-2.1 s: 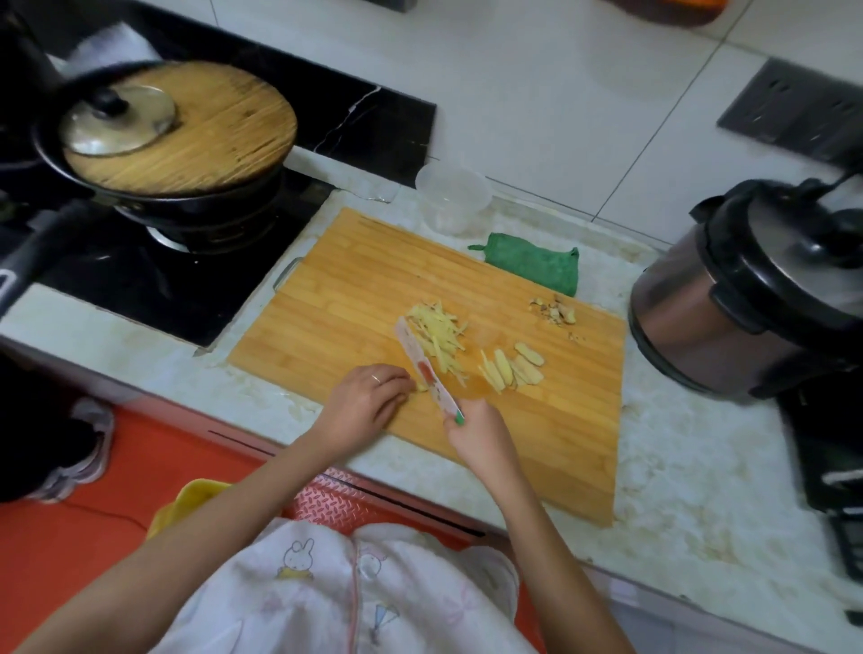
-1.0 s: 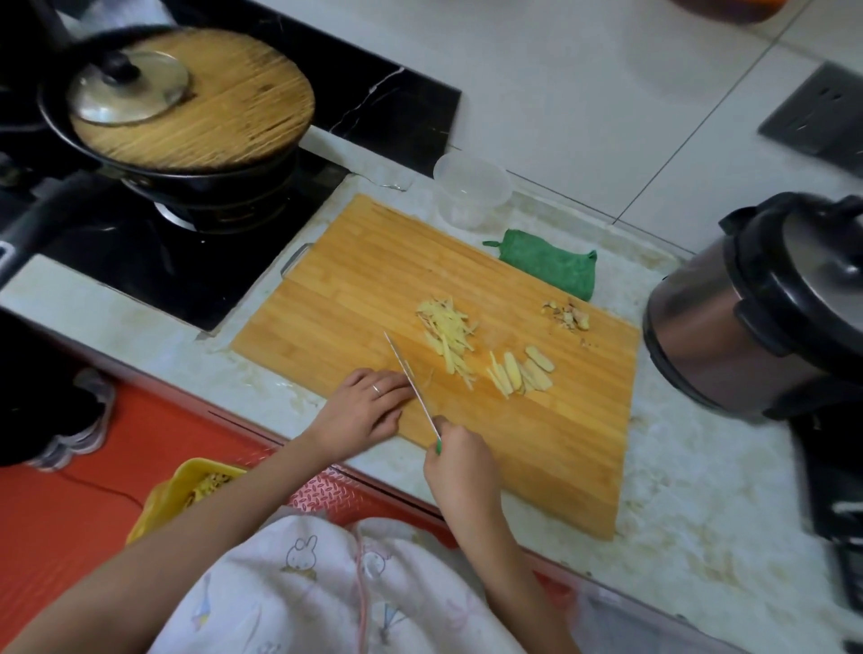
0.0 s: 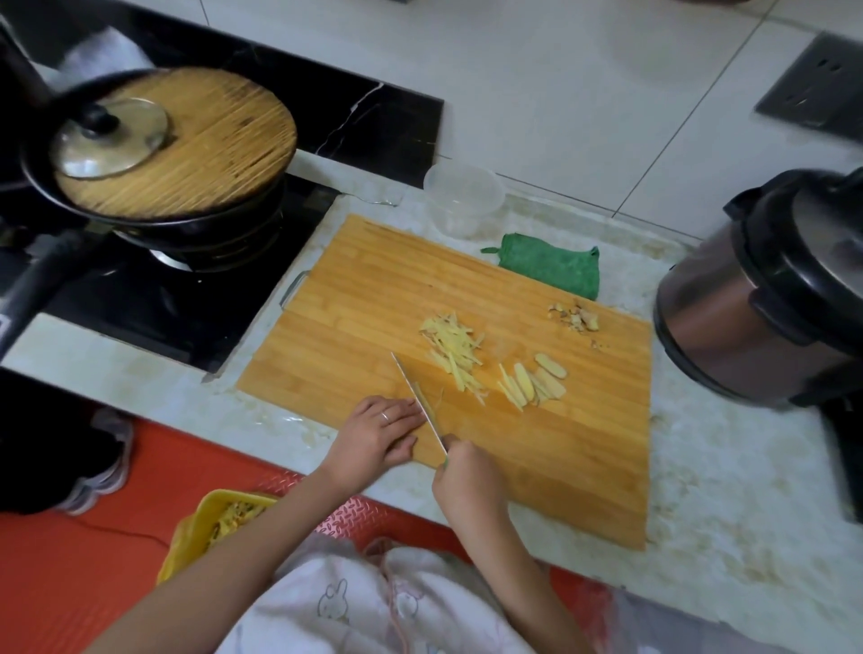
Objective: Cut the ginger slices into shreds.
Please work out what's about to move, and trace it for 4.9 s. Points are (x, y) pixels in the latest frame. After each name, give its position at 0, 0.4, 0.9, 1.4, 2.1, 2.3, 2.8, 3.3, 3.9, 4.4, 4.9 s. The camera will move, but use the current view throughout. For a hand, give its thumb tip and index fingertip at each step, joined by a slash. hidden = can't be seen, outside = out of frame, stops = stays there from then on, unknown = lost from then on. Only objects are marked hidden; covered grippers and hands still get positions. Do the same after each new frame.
patterned cleaver with green handle: (423, 407) (414, 363) (449, 400) (436, 392) (431, 389) (421, 378) (436, 388) (431, 386) (414, 350) (436, 367) (425, 403)
left hand: (418, 433)/(424, 417) (413, 435)/(418, 418) (413, 437)/(424, 409) (413, 447)/(426, 405) (419, 435)/(427, 403) (418, 435)/(425, 401) (418, 433)/(428, 405) (421, 431)/(428, 401) (422, 432)/(424, 404) (413, 415)/(412, 407) (418, 422)/(423, 415)
right hand: (451, 455)/(438, 444) (430, 406)/(424, 411) (468, 447)/(460, 456) (463, 428)/(464, 438) (456, 432)/(452, 443) (444, 418)/(438, 411) (459, 430)/(462, 444) (456, 430)/(462, 439) (435, 392)/(437, 401) (459, 407)/(456, 422) (450, 445)/(454, 458)

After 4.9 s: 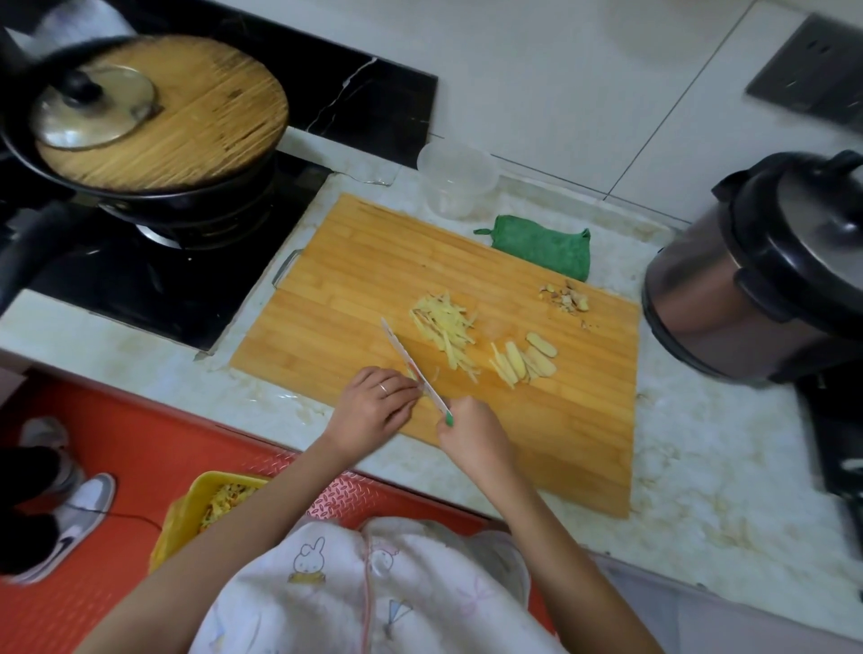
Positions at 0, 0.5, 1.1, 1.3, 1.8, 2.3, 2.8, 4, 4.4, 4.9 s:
patterned cleaver with green handle: (421, 378) (430, 371) (428, 373) (425, 371) (442, 318) (425, 373) (402, 376) (514, 361) (485, 371) (561, 356)
small bunch of ginger slices: (417, 384) (421, 386) (421, 387) (421, 388) (417, 381) (414, 390) (410, 388) (435, 313) hidden hidden
left hand: (414, 397)/(419, 390) (419, 400)/(424, 392) (418, 398)/(424, 391) (419, 398)/(423, 390) (412, 395)/(414, 387) (405, 397)/(411, 392) (405, 397)/(408, 397) (415, 302)/(432, 295) (507, 336)/(516, 320) (432, 315)/(440, 309)
right hand: (446, 418)/(450, 430) (455, 414)/(455, 427) (454, 418)/(458, 429) (450, 418)/(455, 428) (460, 360)/(454, 372) (443, 415)/(437, 423) (424, 422)/(421, 414) (554, 412)/(537, 361) (560, 387)/(512, 356) (629, 413)/(602, 360)

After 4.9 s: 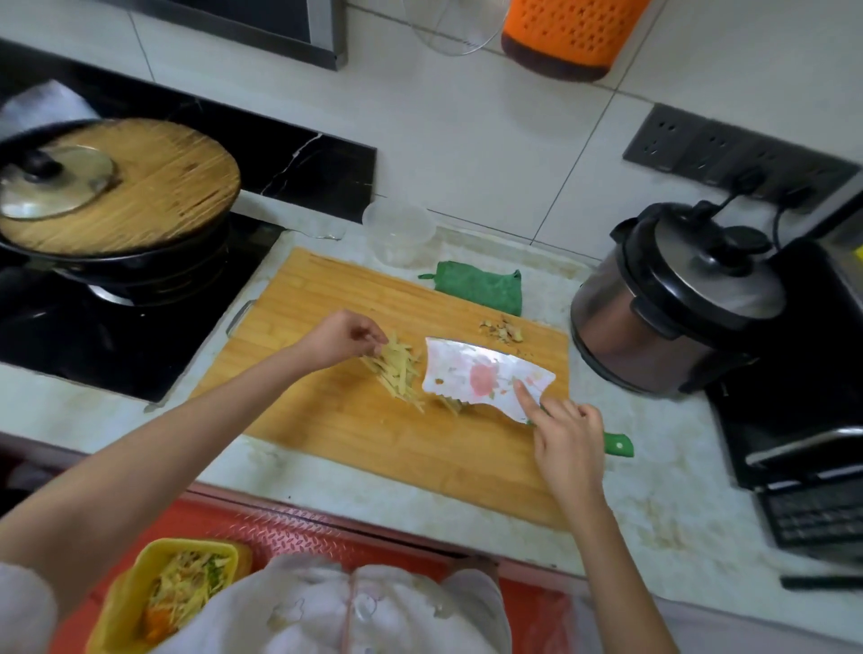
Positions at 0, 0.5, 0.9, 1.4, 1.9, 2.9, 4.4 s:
patterned cleaver with green handle: (492, 382) (547, 371) (558, 379) (584, 350) (588, 341) (604, 331) (608, 346)
stack of broad ginger slices: (472, 392) (472, 392) (472, 392) (471, 396) (477, 398) (528, 364) (466, 399)
left hand: (377, 352)/(383, 346) (404, 354)/(408, 354) (457, 387)/(475, 382) (479, 378)/(490, 379) (483, 385)/(495, 382) (528, 371)/(543, 358) (462, 397)/(474, 399)
right hand: (554, 428)/(525, 382) (536, 432)/(562, 396) (545, 434)/(570, 404) (569, 396)/(594, 370) (579, 385)/(600, 361) (558, 368)/(568, 339) (564, 382)/(575, 351)

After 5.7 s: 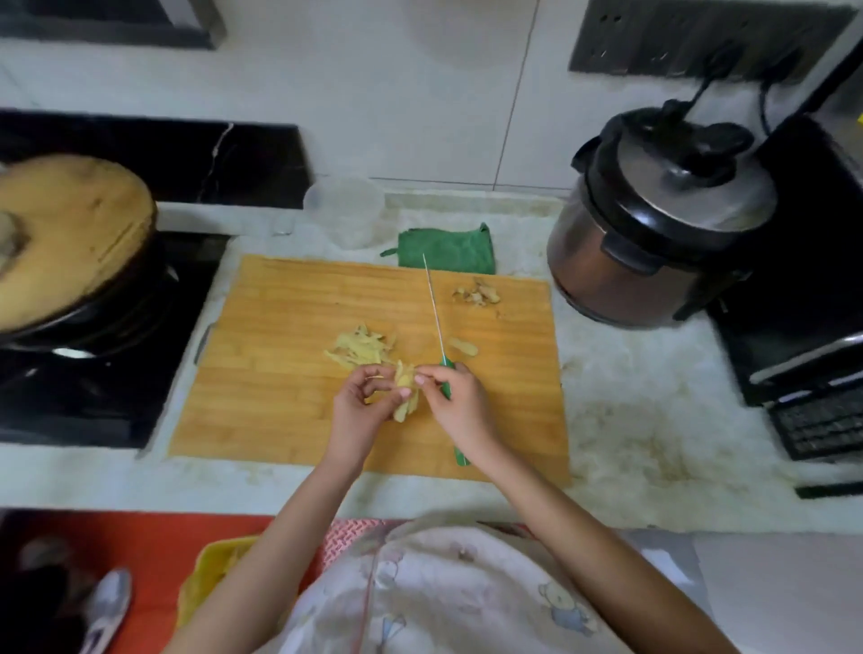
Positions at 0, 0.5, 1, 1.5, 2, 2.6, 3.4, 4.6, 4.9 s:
patterned cleaver with green handle: (437, 320) (357, 367) (354, 400) (351, 410) (348, 403) (354, 390) (352, 379) (332, 397) (312, 391)
stack of broad ginger slices: (406, 387) (325, 426) (318, 429) (317, 427) (323, 427) (338, 402) (336, 403) (329, 403) (327, 401)
left hand: (402, 394)/(391, 378) (334, 421)/(317, 429) (343, 435)/(305, 404) (336, 452)/(308, 417) (308, 445)/(317, 424) (333, 402)/(334, 397) (331, 405)/(331, 401) (322, 406)/(327, 404) (320, 403)/(330, 401)
right hand: (414, 380)/(406, 375) (365, 427)/(349, 389) (374, 450)/(370, 391) (378, 448)/(366, 419) (373, 431)/(356, 411) (389, 420)/(368, 390) (385, 401)/(372, 386) (372, 417)/(348, 390) (355, 406)/(333, 384)

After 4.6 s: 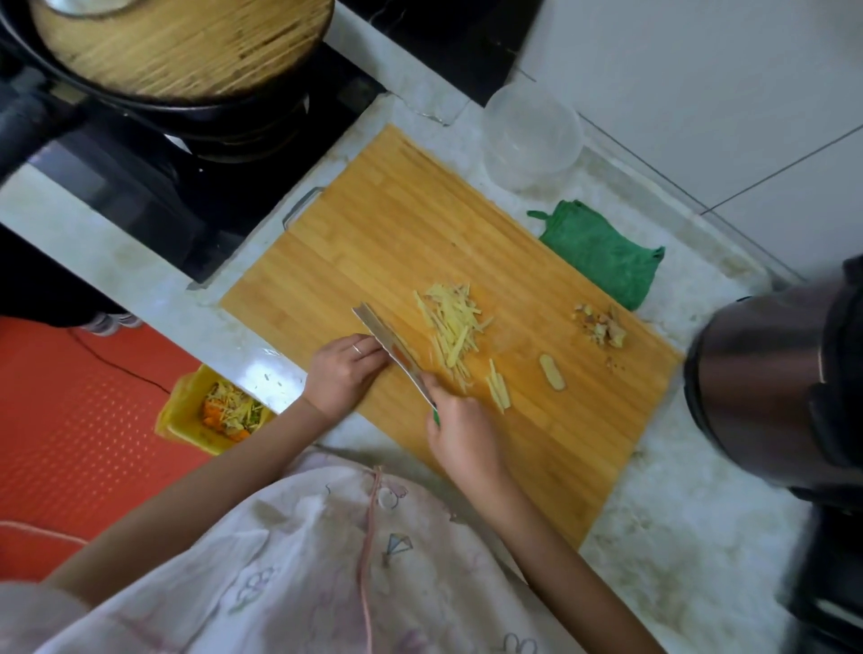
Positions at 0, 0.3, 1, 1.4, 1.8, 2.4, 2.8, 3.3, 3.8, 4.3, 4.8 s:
patterned cleaver with green handle: (401, 357) (385, 339) (394, 355) (393, 344) (405, 362) (401, 357) (398, 336) (394, 341) (372, 328) (393, 344) (375, 326)
left hand: (384, 352)/(390, 352) (384, 350)/(394, 352) (385, 348)/(388, 350) (386, 345)/(394, 348) (385, 344)/(390, 345) (384, 344)/(392, 345) (384, 340)/(393, 344) (381, 340)/(392, 344) (380, 343)/(371, 336) stops
right hand: (429, 405)/(419, 359) (419, 382)/(409, 342) (422, 399)/(413, 356) (426, 381)/(414, 345) (432, 404)/(424, 364) (429, 400)/(420, 360) (426, 382)/(418, 359) (422, 384)/(410, 360) (404, 374)/(389, 351) (429, 393)/(408, 369) (410, 372)/(409, 372)

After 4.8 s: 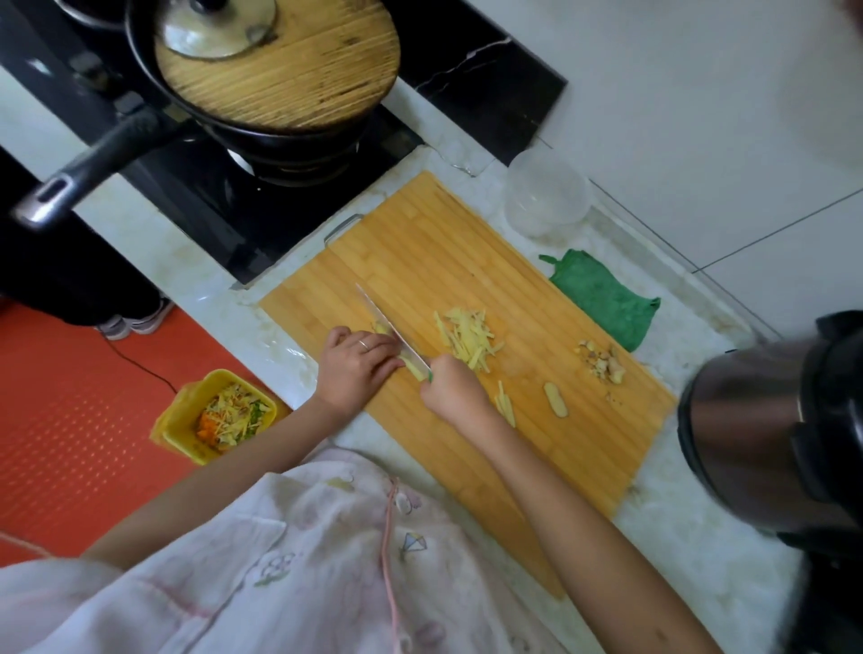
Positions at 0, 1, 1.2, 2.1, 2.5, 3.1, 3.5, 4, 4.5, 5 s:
patterned cleaver with green handle: (399, 336) (421, 356) (436, 376) (474, 359) (491, 360) (472, 358) (436, 365) (465, 365) (458, 372) (456, 377)
stack of broad ginger slices: (406, 356) (405, 361) (405, 362) (415, 373) stops
left hand: (402, 351)/(392, 347) (403, 365)/(415, 367) (401, 366)/(413, 370) (407, 355)/(415, 350) (417, 329)/(430, 324) (398, 343)/(413, 340) (395, 358)/(400, 359) (403, 360)/(405, 359) (410, 375)/(418, 361) (407, 369)/(422, 369)
right hand: (427, 381)/(425, 382) (451, 401)/(452, 409) (469, 417)/(471, 428) (478, 412)/(465, 409) (484, 413)/(479, 400) (469, 410)/(460, 403) (462, 406)/(465, 422) (483, 405)/(490, 428) (473, 419)/(466, 432) (469, 422)/(469, 438)

